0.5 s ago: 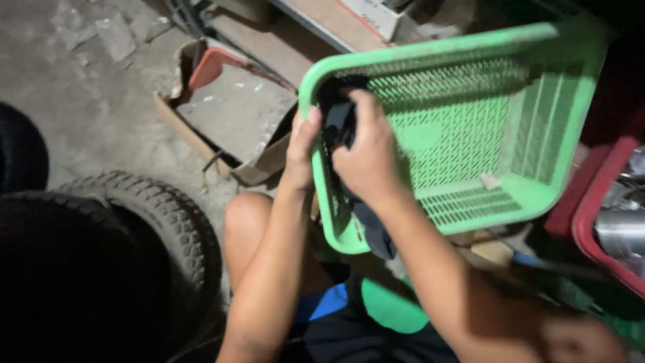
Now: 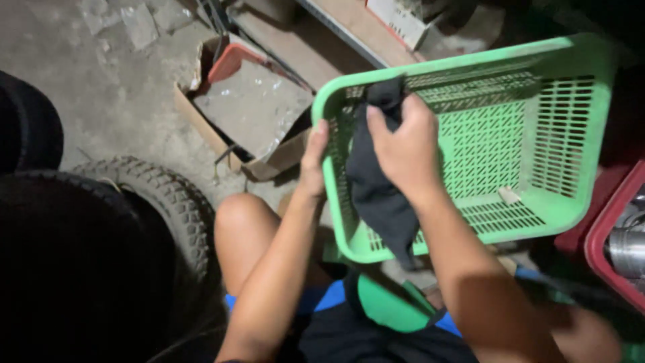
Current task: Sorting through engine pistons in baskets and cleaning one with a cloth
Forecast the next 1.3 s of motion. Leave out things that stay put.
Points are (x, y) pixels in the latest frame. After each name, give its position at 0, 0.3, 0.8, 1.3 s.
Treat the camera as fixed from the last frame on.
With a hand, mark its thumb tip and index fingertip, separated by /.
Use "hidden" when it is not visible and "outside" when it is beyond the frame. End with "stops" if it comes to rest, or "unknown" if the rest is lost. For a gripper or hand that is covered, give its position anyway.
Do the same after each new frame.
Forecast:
green plastic basket: (464, 146) (466, 159) (477, 158) (477, 161)
black cloth: (377, 176) (380, 195) (375, 178) (371, 179)
left hand: (322, 125)/(333, 114) (335, 142)/(341, 127) (341, 118)/(363, 114) (350, 120)/(353, 81)
right hand: (367, 112)/(383, 108) (357, 144)/(362, 151) (374, 120)/(379, 135) (364, 112)/(361, 109)

